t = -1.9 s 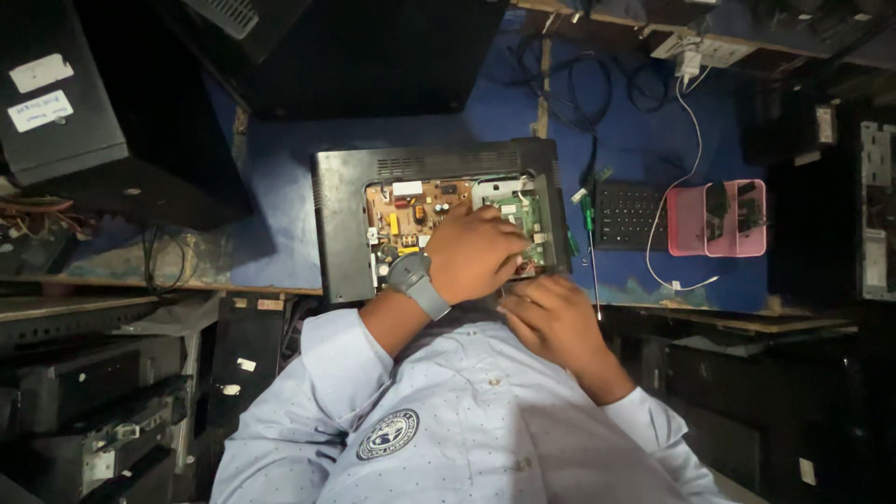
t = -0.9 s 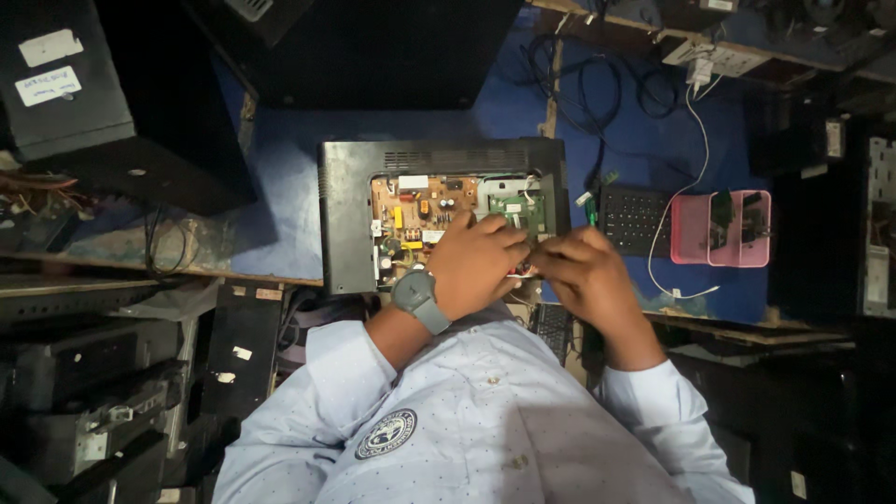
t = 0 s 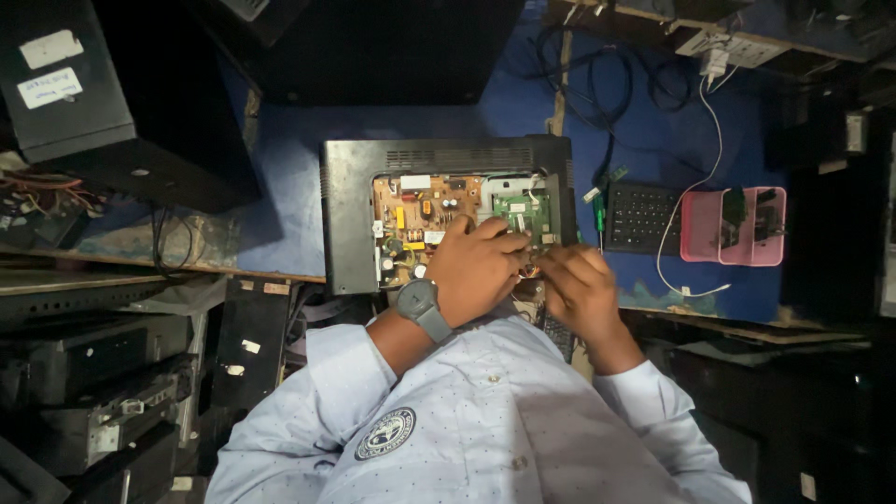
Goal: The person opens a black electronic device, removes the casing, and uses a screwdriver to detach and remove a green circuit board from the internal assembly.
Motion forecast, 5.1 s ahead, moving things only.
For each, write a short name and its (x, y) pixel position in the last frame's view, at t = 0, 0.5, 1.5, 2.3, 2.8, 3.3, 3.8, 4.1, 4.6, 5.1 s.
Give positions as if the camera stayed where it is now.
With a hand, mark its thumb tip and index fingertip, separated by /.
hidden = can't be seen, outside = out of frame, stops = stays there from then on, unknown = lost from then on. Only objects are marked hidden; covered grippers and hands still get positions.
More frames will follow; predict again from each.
left hand: (515, 276)/(521, 261) (517, 273)/(523, 260) (513, 269)/(512, 261) (502, 272)/(503, 265) (494, 272)/(503, 265) (497, 271)/(504, 265) (492, 271)/(507, 261) (497, 265)/(507, 258) (516, 266)/(519, 237) (535, 272)/(526, 232)
right hand: (550, 273)/(537, 257) (552, 270)/(537, 253) (532, 277)/(546, 284) (535, 280)/(516, 264) (530, 282)/(518, 263) (529, 286)/(517, 264) (536, 276)/(524, 269) (536, 296)/(526, 285) (543, 227)/(547, 212) (524, 202)/(521, 191)

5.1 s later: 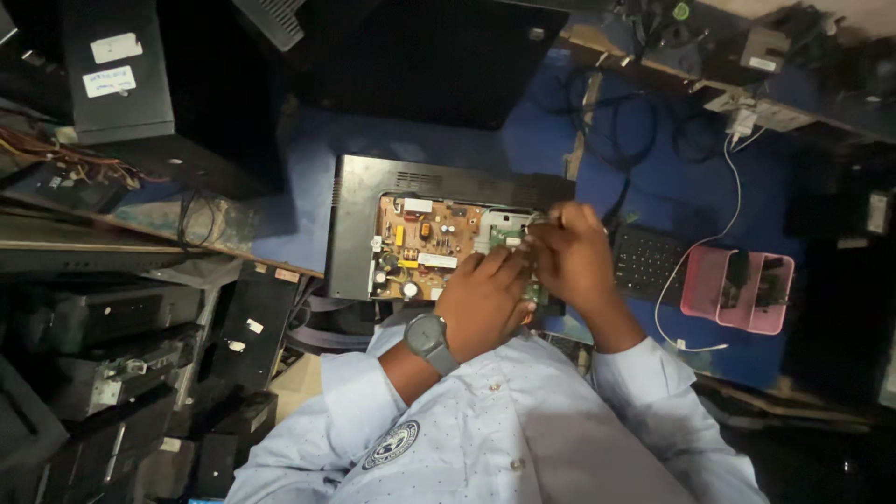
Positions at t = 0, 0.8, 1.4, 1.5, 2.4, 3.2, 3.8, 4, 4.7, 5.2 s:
green-handled screwdriver: hidden hidden hidden hidden hidden (582, 267) (583, 260) (622, 272) (674, 255) (554, 201)
left hand: (531, 310)/(529, 270) (537, 306)/(525, 265) (536, 307)/(519, 269) (537, 307)/(519, 270) (469, 318)/(472, 299) (505, 335)/(521, 314) (503, 344)/(518, 321) (499, 334)/(510, 313) (559, 259)/(575, 241) (515, 239)/(517, 223)
right hand: (533, 241)/(531, 230) (515, 237)/(510, 222) (508, 229)/(507, 225) (516, 217)/(514, 215) (536, 244)/(534, 217) (589, 298)/(599, 288) (576, 277)/(593, 277) (617, 269)/(623, 271) (654, 257)/(704, 222) (538, 219)/(560, 176)

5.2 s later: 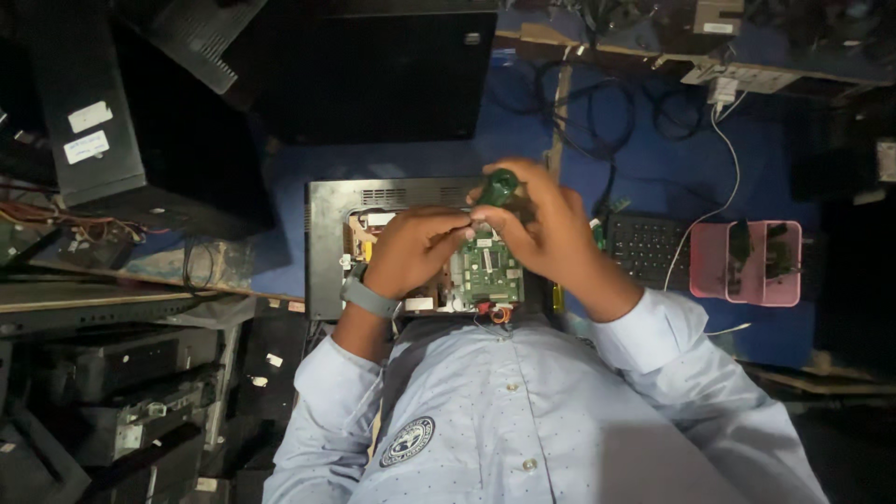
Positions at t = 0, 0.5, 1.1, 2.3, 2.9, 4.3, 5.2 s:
green-handled screwdriver: (496, 192) (483, 194) (471, 206) (465, 212) (484, 172) hidden (462, 219)
right hand: (479, 212)/(491, 167) (468, 219)/(474, 176) (459, 224)/(450, 204) (443, 182)/(443, 194) (463, 172)/(470, 176) (467, 242)/(433, 206) (436, 241)/(448, 186)

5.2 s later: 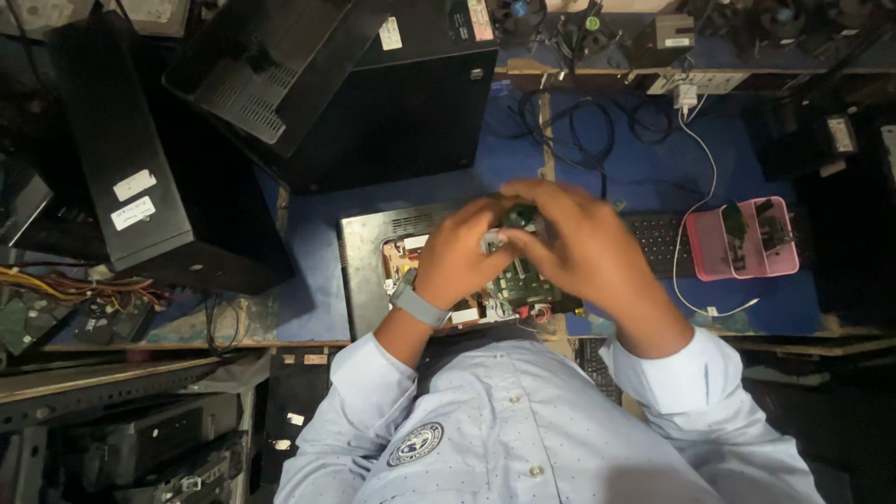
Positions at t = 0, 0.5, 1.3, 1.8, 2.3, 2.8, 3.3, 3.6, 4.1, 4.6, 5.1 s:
green-handled screwdriver: (518, 218) (510, 222) hidden hidden (495, 223) (457, 238) (399, 282) (387, 289) (384, 297) (398, 297) (486, 289)
left hand: (515, 246)/(509, 214) (512, 247)/(506, 227) (511, 241)/(503, 220) (510, 242)/(501, 223) (507, 237)/(502, 210) (489, 241)/(474, 225) (433, 274)/(414, 262) (423, 283)/(406, 270) (419, 288)/(401, 278) (433, 289)/(417, 278) (513, 295)/(503, 271)
right hand: (502, 239)/(508, 188) (509, 241)/(507, 197) (503, 239)/(507, 207) (497, 258)/(498, 226) (533, 237)/(517, 188) (502, 256)/(503, 232) (500, 245)/(501, 239) (504, 227)/(503, 217) (589, 271)/(589, 270) (587, 269)/(590, 264) (581, 271)/(585, 241)

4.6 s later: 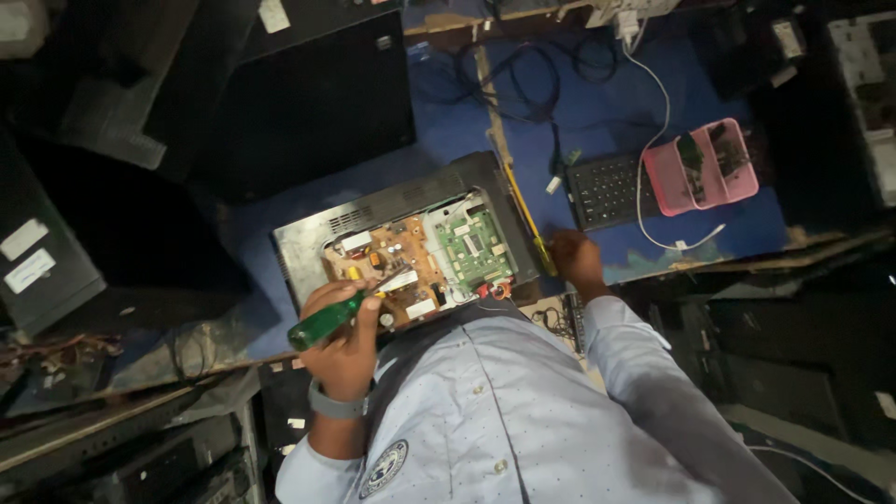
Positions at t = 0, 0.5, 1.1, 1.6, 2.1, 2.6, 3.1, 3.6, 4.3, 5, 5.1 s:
green-handled screwdriver: (337, 315) (426, 294) (478, 266) (480, 266) (481, 270) (482, 275) (481, 278) (480, 283) (486, 290) (462, 290) (462, 297)
left hand: (375, 299)/(354, 292) (455, 294)/(440, 272) (488, 292)/(469, 272) (487, 292)/(471, 271) (490, 294)/(471, 278) (491, 296)/(473, 284) (489, 298)/(477, 280) (488, 300)/(474, 283) (478, 295)/(467, 281) (495, 295)/(469, 263) (483, 302)/(478, 270)
right hand: (551, 238)/(553, 232) (524, 257)/(523, 225) (476, 289)/(469, 243) (477, 290)/(471, 242) (480, 292)/(471, 250) (479, 300)/(472, 256) (480, 300)/(472, 260) (483, 304)/(466, 264) (462, 299)/(480, 304) (479, 309)/(448, 274) (506, 309)/(443, 279)

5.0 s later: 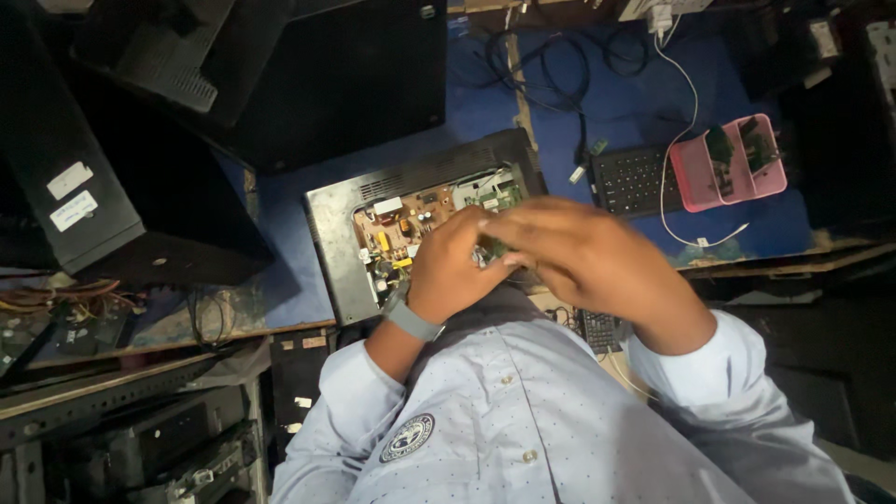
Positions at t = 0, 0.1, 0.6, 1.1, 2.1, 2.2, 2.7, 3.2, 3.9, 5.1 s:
green-handled screwdriver: (493, 248) (492, 254) (487, 242) (506, 249) (509, 237) (500, 236) (491, 230) (493, 249) (482, 258) (493, 253)
left hand: (523, 259)/(499, 226) (512, 264)/(508, 233) (513, 248)/(494, 233) (514, 257)/(489, 241) (504, 255)/(495, 229) (505, 250)/(490, 231) (490, 246)/(469, 241) (507, 257)/(495, 227) (498, 253)/(486, 239) (503, 259)/(494, 236)
right hand: (511, 263)/(484, 223) (538, 265)/(479, 227) (499, 262)/(494, 221) (496, 273)/(502, 223) (512, 265)/(525, 231) (508, 257)/(506, 222) (498, 261)/(527, 245) (526, 257)/(490, 215) (520, 266)/(485, 238) (509, 271)/(490, 232)

